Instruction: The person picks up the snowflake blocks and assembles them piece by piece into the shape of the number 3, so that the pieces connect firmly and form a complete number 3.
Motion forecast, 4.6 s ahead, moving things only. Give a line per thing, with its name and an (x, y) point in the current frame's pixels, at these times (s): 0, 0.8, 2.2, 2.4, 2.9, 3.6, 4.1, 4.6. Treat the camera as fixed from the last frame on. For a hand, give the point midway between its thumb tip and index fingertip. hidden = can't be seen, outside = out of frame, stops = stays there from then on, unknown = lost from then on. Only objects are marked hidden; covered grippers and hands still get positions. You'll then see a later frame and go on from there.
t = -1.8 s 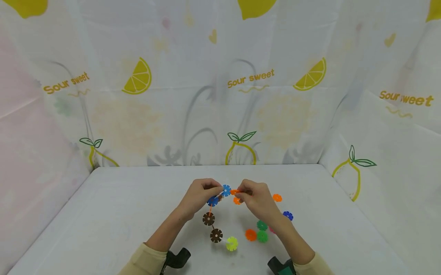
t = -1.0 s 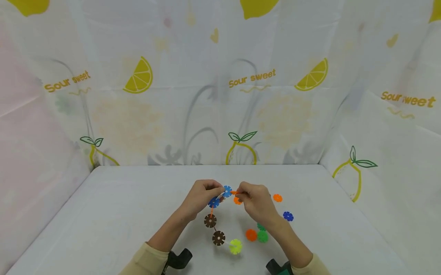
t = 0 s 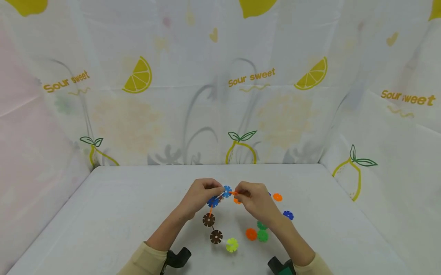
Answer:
dark blue snowflake block: (288, 215) hidden (276, 210) (273, 207) (261, 202) (252, 197) (246, 195) (245, 193)
right hand: (231, 197) (250, 188) (275, 209) (271, 208) (258, 203) (249, 197) (244, 196) (241, 195)

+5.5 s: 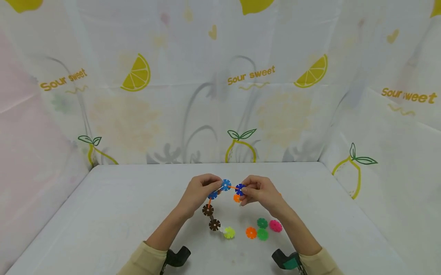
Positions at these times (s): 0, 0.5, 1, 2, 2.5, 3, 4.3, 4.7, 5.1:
multicolored snowflake block chain: (210, 202) (213, 185) (216, 169) (206, 167) (208, 168) (208, 169) (215, 174) stops
orange snowflake block: (233, 188) (237, 179) (238, 175) (226, 183) (224, 186) (224, 189) (230, 196) stops
dark blue snowflake block: (240, 189) (243, 183) (243, 181) (228, 190) (225, 194) (222, 197) (228, 205) stops
orange snowflake block: (237, 198) (237, 198) (237, 198) (237, 198) (237, 198) (237, 198) (236, 209) (239, 212) (240, 202)
left hand: (219, 184) (213, 174) (209, 173) (218, 177) (217, 179) (218, 180) (225, 189) stops
right hand: (237, 190) (241, 185) (240, 183) (224, 194) (228, 196) (232, 203) (231, 210) (237, 211) (237, 200)

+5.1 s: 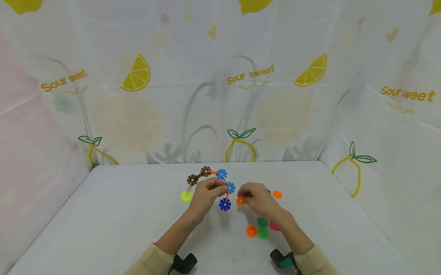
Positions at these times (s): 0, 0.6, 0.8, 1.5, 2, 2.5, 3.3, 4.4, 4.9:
orange snowflake block: (240, 201) (245, 190) (245, 188) (243, 187) (242, 188) (243, 189) (239, 188) stops
right hand: (237, 199) (241, 188) (241, 187) (239, 187) (239, 188) (239, 189) (236, 189) stops

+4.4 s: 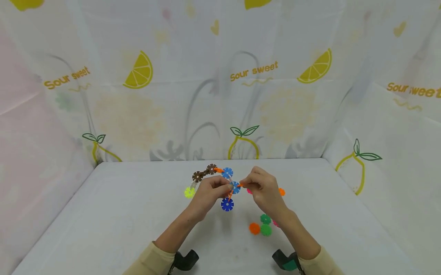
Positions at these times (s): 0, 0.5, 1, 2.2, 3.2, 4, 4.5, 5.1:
red snowflake block: hidden hidden hidden (262, 192) (262, 200) (249, 193) (248, 186) (248, 182)
right hand: (237, 186) (239, 183) (245, 183) (257, 196) (260, 199) (247, 193) (245, 186) (246, 181)

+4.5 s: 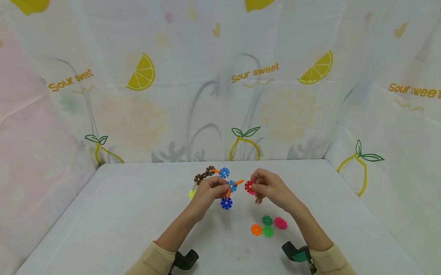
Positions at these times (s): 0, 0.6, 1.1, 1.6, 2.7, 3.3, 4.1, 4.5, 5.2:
multicolored snowflake block chain: (218, 171) (219, 172) (220, 172) (220, 172) (220, 176) (223, 177) (218, 192) (223, 207) (220, 206)
orange snowflake block: (229, 194) (230, 196) (229, 197) (229, 197) (230, 199) (227, 198) (230, 215) stops
dark blue snowflake block: (226, 203) (227, 204) (226, 205) (225, 206) (228, 206) (225, 204) (231, 223) (234, 227) (235, 225)
orange snowflake block: (240, 182) (241, 185) (241, 187) (240, 187) (239, 188) (236, 189) (234, 200) stops
red snowflake block: (249, 186) (250, 182) (248, 183) (248, 184) (245, 184) (243, 186) (239, 194) (238, 194) (235, 191)
left hand: (226, 187) (227, 189) (227, 190) (227, 190) (223, 188) (221, 180) (231, 195) (233, 197) (230, 195)
right hand: (247, 187) (247, 182) (245, 182) (244, 183) (242, 183) (242, 186) (238, 192) (235, 192) (240, 188)

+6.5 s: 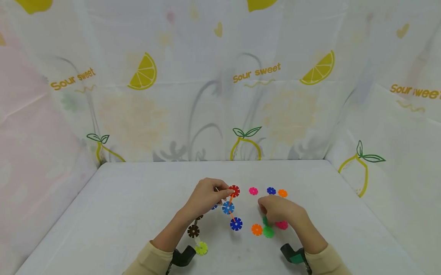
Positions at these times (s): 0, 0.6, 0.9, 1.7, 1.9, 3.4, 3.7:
dark green snowflake block: (266, 221) (266, 219) (266, 219) (251, 197) (250, 193) (242, 190) (241, 191)
right hand: (263, 220) (261, 219) (262, 217) (249, 197) (247, 194) (239, 191) (239, 192)

